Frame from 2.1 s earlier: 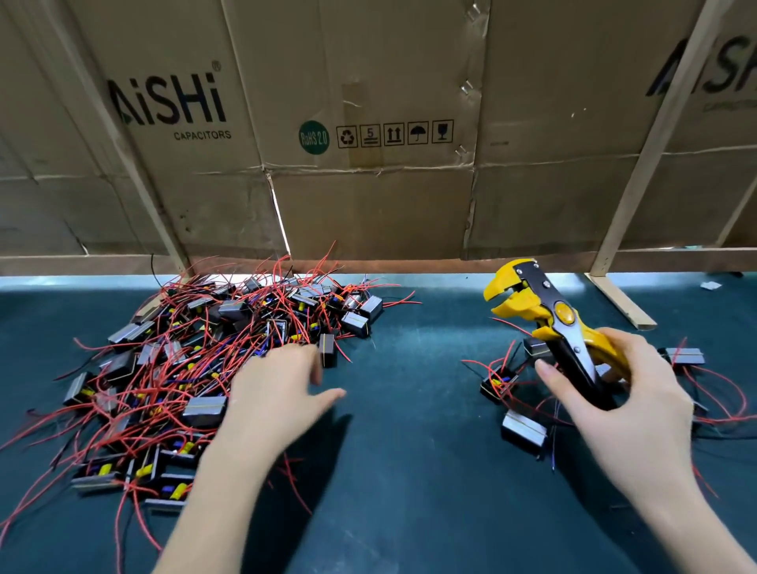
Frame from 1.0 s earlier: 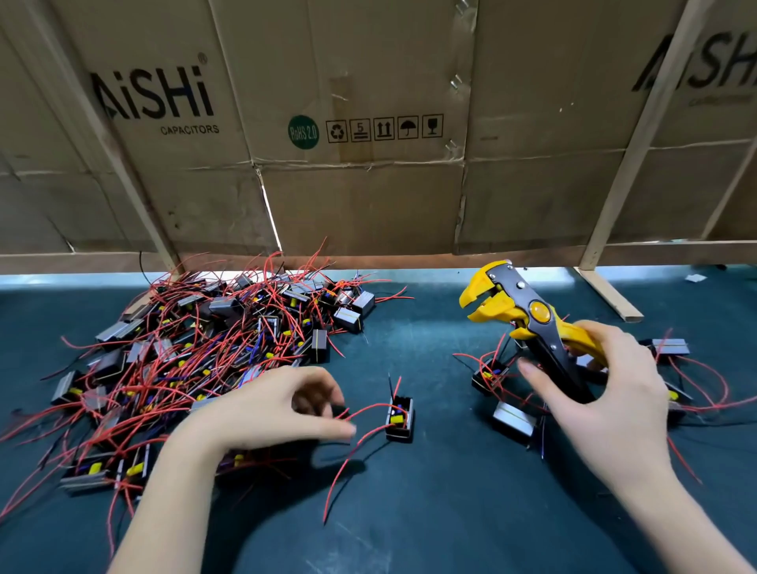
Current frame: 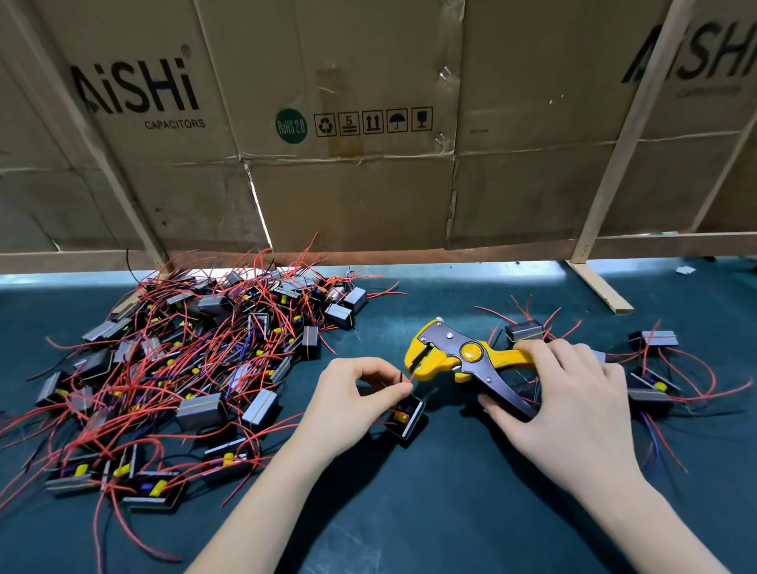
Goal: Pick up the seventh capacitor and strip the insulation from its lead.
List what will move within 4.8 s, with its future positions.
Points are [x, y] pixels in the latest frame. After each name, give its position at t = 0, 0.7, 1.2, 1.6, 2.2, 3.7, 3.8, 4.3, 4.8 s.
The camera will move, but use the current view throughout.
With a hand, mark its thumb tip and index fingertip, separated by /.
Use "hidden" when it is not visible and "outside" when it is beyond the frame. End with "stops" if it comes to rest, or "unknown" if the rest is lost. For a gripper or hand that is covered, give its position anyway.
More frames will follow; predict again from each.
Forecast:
yellow and black wire stripper: [475, 360] [473, 361] [484, 350] [469, 361] [467, 364] [517, 321] stops
black capacitor with red leads: [406, 419] [402, 421] [403, 428] [406, 430] [404, 430] [496, 408] stops
black capacitor with red and blue leads: [310, 342] [310, 342] [310, 342] [310, 342] [310, 342] [325, 363] [325, 365] [388, 430] [386, 434]
left hand: [409, 386]/[403, 396] [408, 387]/[402, 398] [407, 408]/[412, 401] [410, 404]/[412, 404] [410, 402]/[408, 406] [352, 364]/[339, 351] [353, 371]/[340, 348] [374, 389]/[387, 367] [372, 386]/[370, 393]
right hand: [490, 398]/[523, 364] [491, 400]/[520, 375] [496, 381]/[536, 348] [488, 393]/[523, 351] [502, 388]/[526, 372] [519, 357]/[561, 321] stops

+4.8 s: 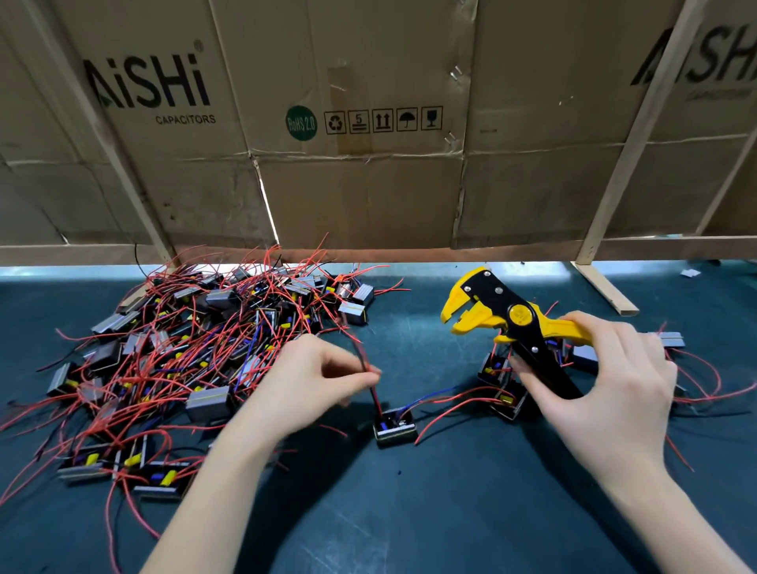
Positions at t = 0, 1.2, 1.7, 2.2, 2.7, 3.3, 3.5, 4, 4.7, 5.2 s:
yellow and black wire stripper: [520, 322] [489, 344] [489, 343] [509, 332] [550, 307] [505, 339] [492, 342] [482, 349] [527, 322] [540, 315]
black capacitor with red and blue leads: [394, 428] [364, 414] [364, 415] [368, 420] [368, 423] [369, 433] [367, 431] [367, 431] [377, 419] [444, 358]
left hand: [380, 382]/[378, 388] [396, 356]/[398, 369] [399, 360]/[401, 374] [407, 354]/[398, 385] [405, 354]/[400, 378] [413, 358]/[413, 386] [407, 357]/[406, 386] [406, 361]/[404, 388] [411, 372]/[397, 341] [451, 413]/[458, 375]
right hand: [526, 357]/[566, 323] [497, 377]/[532, 345] [500, 372]/[536, 355] [507, 368]/[551, 340] [526, 350]/[550, 334] [513, 392]/[541, 353] [495, 388]/[532, 363] [488, 392]/[523, 370] [516, 366]/[557, 343] [518, 360]/[558, 336]

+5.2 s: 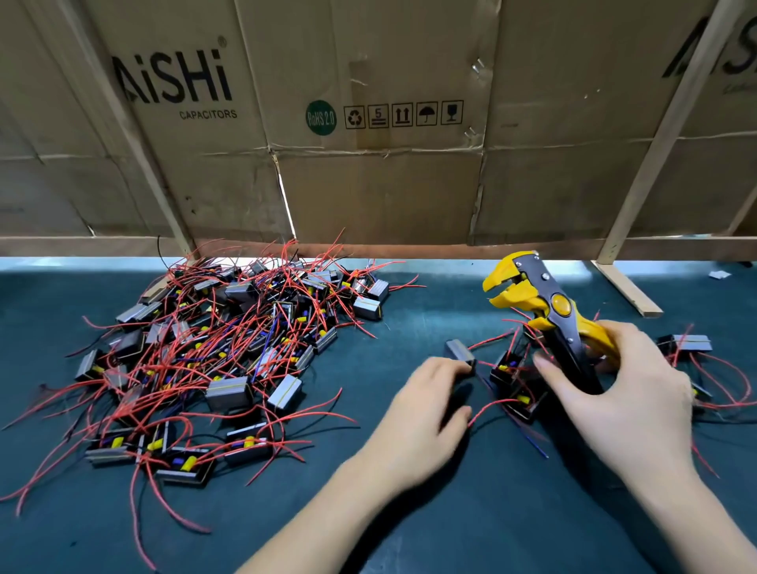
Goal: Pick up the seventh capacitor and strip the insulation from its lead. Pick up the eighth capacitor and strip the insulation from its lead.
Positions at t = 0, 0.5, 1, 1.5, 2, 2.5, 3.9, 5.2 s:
yellow and black wire stripper: [559, 314] [557, 315] [558, 317] [557, 317] [555, 318] [549, 321] [501, 348] [498, 351]
black capacitor with red leads: [285, 394] [303, 382] [322, 369] [439, 416] [414, 413] [419, 406] [398, 414] [400, 418]
left hand: [466, 410]/[473, 372] [304, 378]/[283, 365] [328, 371]/[309, 346] [469, 407]/[448, 388] [429, 388]/[411, 386] [415, 369]/[424, 359] [421, 351]/[430, 376] [434, 372]/[415, 401]
right hand: [535, 359]/[579, 336] [536, 363]/[577, 339] [539, 364]/[579, 341] [539, 362]/[581, 339] [540, 363]/[584, 339] [536, 369]/[578, 341] [514, 385]/[554, 378] [525, 382]/[557, 386]

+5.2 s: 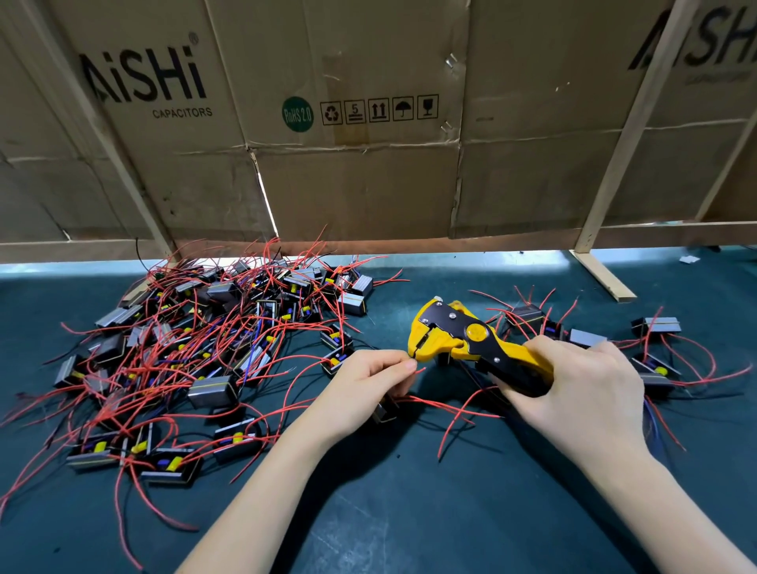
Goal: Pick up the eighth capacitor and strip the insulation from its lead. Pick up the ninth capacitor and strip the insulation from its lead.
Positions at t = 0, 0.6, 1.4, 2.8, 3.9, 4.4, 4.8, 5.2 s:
yellow and black wire stripper: [478, 340] [528, 308] [544, 297] [527, 309] [525, 310] [525, 310] [526, 309] [503, 323]
black capacitor with red leads: [384, 408] [392, 397] [462, 363] stops
black capacitor with red leads: [335, 363] [335, 363] [335, 363] [363, 362] [406, 395] [406, 395] [402, 395] hidden
black capacitor with red leads: [336, 340] [336, 340] [336, 340] [341, 346] [332, 356] [246, 334] stops
left hand: [416, 363]/[398, 391] [389, 404]/[392, 371] [313, 319]/[323, 300] [327, 316]/[325, 309] [366, 366]/[358, 347] [321, 324]/[332, 297] [444, 399]/[452, 393] [421, 359]/[426, 384]
right hand: [505, 368]/[535, 371] [523, 347]/[571, 319] [528, 340]/[576, 310] [521, 350]/[566, 320] [521, 354]/[566, 321] [522, 352]/[566, 320] [521, 349]/[566, 321] [513, 358]/[556, 326]

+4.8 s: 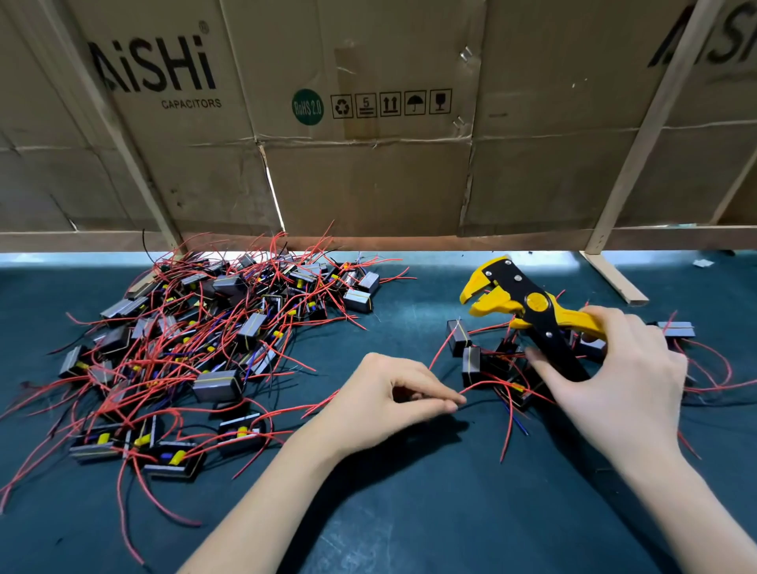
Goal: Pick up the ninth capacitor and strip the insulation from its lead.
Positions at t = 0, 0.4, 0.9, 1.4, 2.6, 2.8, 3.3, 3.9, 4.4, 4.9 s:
yellow and black wire stripper: [537, 310] [513, 324] [487, 341] [486, 344] [501, 337] [501, 337] [498, 337] [506, 337] [501, 338] [504, 332]
black capacitor with red leads: [408, 394] hidden hidden hidden [386, 400] [395, 404] [392, 402] [393, 400] [395, 402] [396, 408]
left hand: [451, 400]/[460, 394] [429, 359]/[433, 384] [427, 364]/[424, 394] [426, 369]/[422, 397] [402, 356]/[396, 365] [418, 358]/[416, 362] [416, 355]/[418, 358] [412, 351]/[417, 355] [415, 353]/[418, 356] [427, 386]/[388, 351]
right hand: [531, 351]/[578, 323] [523, 360]/[567, 329] [501, 374]/[536, 343] [512, 365]/[545, 363] [520, 377]/[560, 340] [518, 377]/[557, 341] [510, 366]/[548, 350] [517, 379]/[561, 350] [512, 371]/[547, 357] [521, 369]/[562, 336]

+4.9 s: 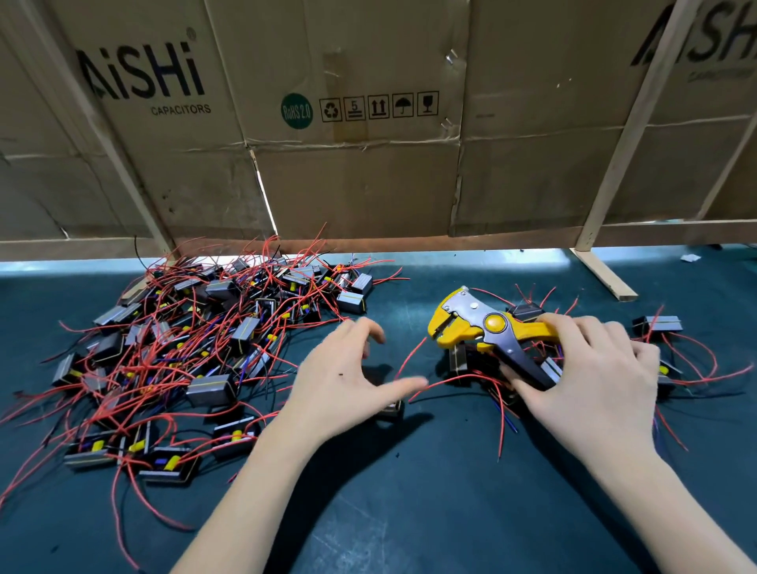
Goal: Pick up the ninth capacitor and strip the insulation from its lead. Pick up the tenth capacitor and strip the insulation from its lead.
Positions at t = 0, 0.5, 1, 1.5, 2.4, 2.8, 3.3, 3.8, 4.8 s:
yellow and black wire stripper: [496, 330] [537, 302] [528, 308] [522, 311] [519, 315] [518, 312] [516, 315] [496, 326] [490, 330]
black capacitor with red leads: [389, 408] [436, 351] [442, 347] stops
black capacitor with red leads: [245, 334] [245, 334] [264, 311] [285, 286] [367, 401] [369, 389] [373, 371] [385, 384] [386, 399]
left hand: [419, 386]/[381, 352] [434, 371]/[435, 352] [280, 328]/[264, 304] [287, 290]/[283, 281] [385, 410]/[391, 404] [389, 406]/[391, 402] [385, 342]/[389, 342] [404, 349]/[409, 355] [405, 354]/[411, 361]
right hand: [512, 366]/[552, 333] [529, 341]/[575, 311] [523, 350]/[568, 314] [521, 354]/[564, 319] [516, 358]/[557, 323] [510, 352]/[554, 316] [516, 352]/[557, 324] [503, 360]/[538, 331] [503, 365]/[532, 352]

